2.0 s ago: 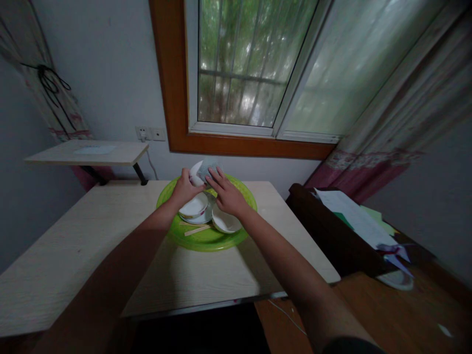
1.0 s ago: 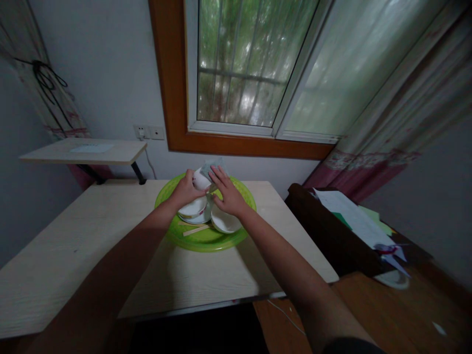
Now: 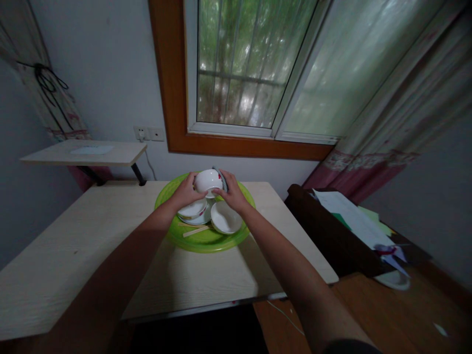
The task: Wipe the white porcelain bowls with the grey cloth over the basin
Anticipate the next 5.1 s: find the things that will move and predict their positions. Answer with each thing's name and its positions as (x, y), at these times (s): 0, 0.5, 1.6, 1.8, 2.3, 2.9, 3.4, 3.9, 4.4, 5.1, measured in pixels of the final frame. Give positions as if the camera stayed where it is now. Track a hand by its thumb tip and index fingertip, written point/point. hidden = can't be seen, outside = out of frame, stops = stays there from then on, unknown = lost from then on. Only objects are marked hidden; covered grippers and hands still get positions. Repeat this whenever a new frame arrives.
grey cloth: (223, 181) (208, 174) (220, 182) (219, 182) (217, 177) (208, 176) (219, 184) (213, 173) (212, 174) (223, 183)
right hand: (214, 190)/(218, 170) (214, 195)/(200, 183) (219, 192)/(218, 171) (221, 191)/(218, 171) (223, 190)/(215, 171) (218, 192)/(202, 182) (222, 190)/(217, 171) (222, 191)/(212, 174) (221, 191)/(207, 176) (213, 191)/(219, 170)

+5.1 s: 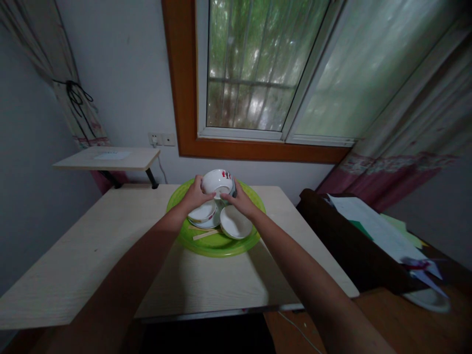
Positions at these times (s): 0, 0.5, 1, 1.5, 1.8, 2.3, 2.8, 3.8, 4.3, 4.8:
grey cloth: (233, 187) (235, 186) (233, 185) (226, 183) (219, 179) (226, 185) (217, 179) (226, 185) (225, 185) (219, 180)
right hand: (223, 195)/(228, 174) (224, 194)/(230, 176) (225, 192)/(227, 176) (231, 191)/(224, 178) (230, 194)/(218, 181) (232, 194)/(224, 178) (230, 197)/(215, 183) (230, 193)/(225, 178) (231, 193)/(224, 177) (222, 195)/(218, 179)

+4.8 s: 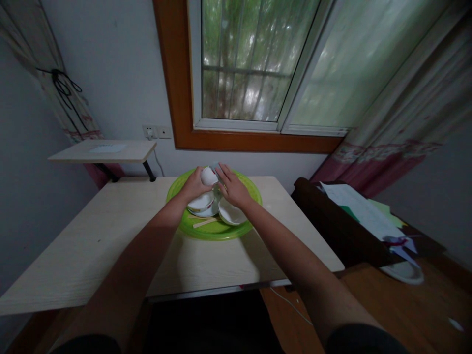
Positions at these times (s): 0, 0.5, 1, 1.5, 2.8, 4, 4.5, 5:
grey cloth: (217, 170) (214, 172) (219, 171) (220, 173) (222, 179) (226, 177) stops
right hand: (220, 185)/(215, 169) (215, 189)/(210, 174) (218, 184)/(216, 169) (221, 182)/(218, 166) (224, 183)/(222, 166) (224, 182)/(228, 163) (234, 175)/(232, 169) (232, 179)/(227, 172)

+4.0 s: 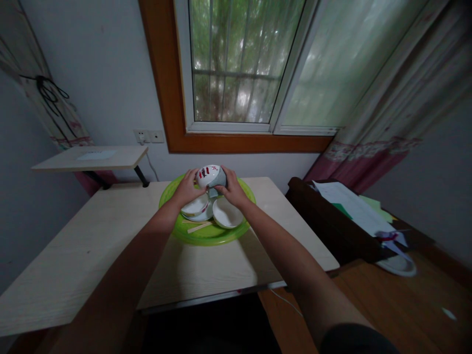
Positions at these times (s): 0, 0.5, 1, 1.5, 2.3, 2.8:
right hand: (217, 186)/(221, 166) (227, 178)/(225, 172) (225, 182)/(220, 175) (224, 180)/(217, 170) (215, 186)/(214, 170) (217, 182)/(221, 172)

